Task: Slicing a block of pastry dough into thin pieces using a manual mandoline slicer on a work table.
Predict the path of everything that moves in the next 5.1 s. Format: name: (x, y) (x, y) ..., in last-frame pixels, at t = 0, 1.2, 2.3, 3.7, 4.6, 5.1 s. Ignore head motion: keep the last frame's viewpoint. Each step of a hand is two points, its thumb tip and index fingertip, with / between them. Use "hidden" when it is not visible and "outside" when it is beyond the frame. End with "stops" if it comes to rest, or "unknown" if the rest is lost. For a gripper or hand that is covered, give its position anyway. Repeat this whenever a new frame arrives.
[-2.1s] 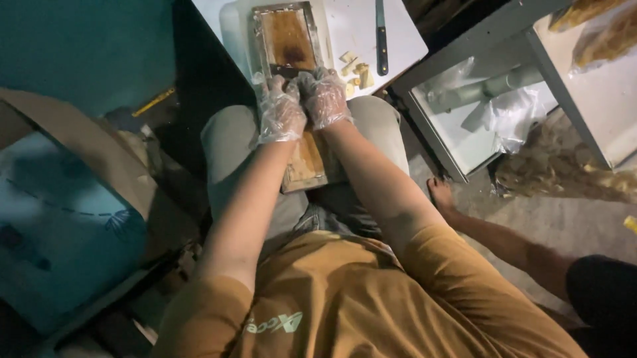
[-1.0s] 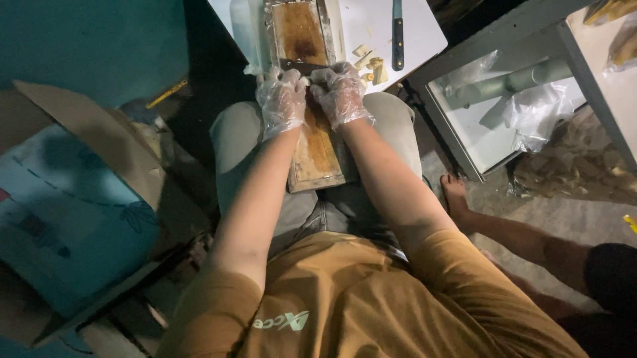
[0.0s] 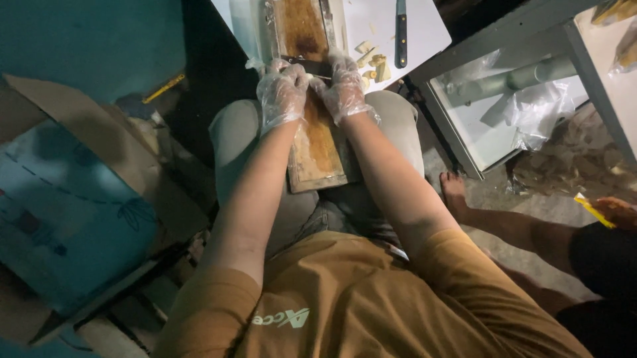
left hand: (304, 75)/(302, 82) (309, 72)/(270, 59) (305, 66)/(268, 59) (306, 69)/(279, 69) stops
right hand: (314, 81)/(329, 53) (309, 73)/(331, 55) (313, 63)/(331, 57) (307, 72)/(334, 41) (306, 81)/(312, 74) (307, 79)/(317, 65)

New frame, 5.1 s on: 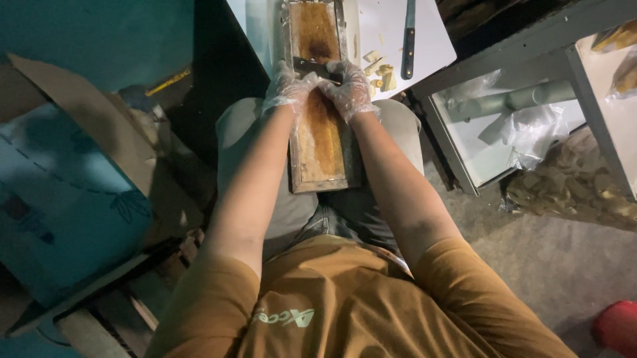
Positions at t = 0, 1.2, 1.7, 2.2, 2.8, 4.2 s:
left hand: (315, 73)/(292, 68) (321, 72)/(292, 65) (317, 72)/(280, 59) (322, 72)/(282, 58) (320, 70)/(281, 58) (306, 57)/(291, 70)
right hand: (318, 80)/(329, 67) (321, 75)/(332, 62) (321, 71)/(336, 54) (325, 70)/(336, 50) (323, 72)/(341, 49) (327, 63)/(356, 45)

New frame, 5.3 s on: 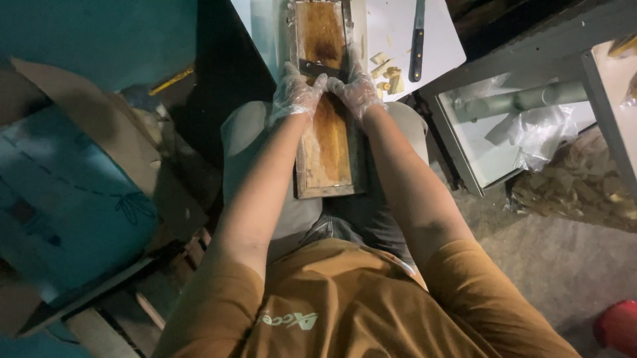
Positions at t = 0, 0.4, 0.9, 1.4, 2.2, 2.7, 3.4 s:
left hand: (325, 75)/(286, 64) (325, 77)/(284, 62) (325, 76)/(285, 64) (325, 75)/(287, 64) (320, 71)/(286, 65) (308, 63)/(286, 63) (307, 69)/(284, 63)
right hand: (327, 78)/(353, 43) (321, 83)/(354, 46) (325, 79)/(354, 49) (329, 77)/(350, 48) (329, 76)/(357, 46) (329, 71)/(353, 42) (338, 64)/(346, 64)

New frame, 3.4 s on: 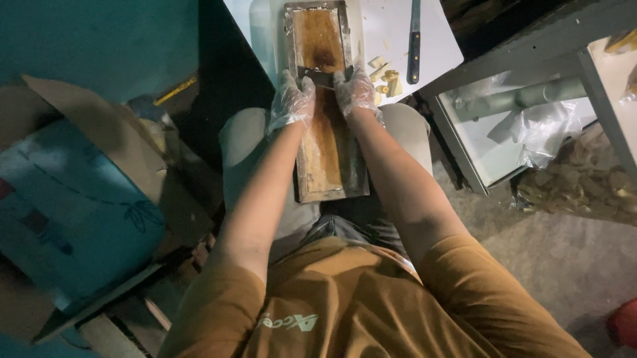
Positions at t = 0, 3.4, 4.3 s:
wooden mandoline slicer: (324, 99) (341, 53) (342, 57)
left hand: (307, 77)/(284, 71) (281, 80)/(294, 87) (289, 103)/(311, 97)
right hand: (337, 71)/(345, 71) (400, 53)/(377, 73) (401, 41)/(371, 63)

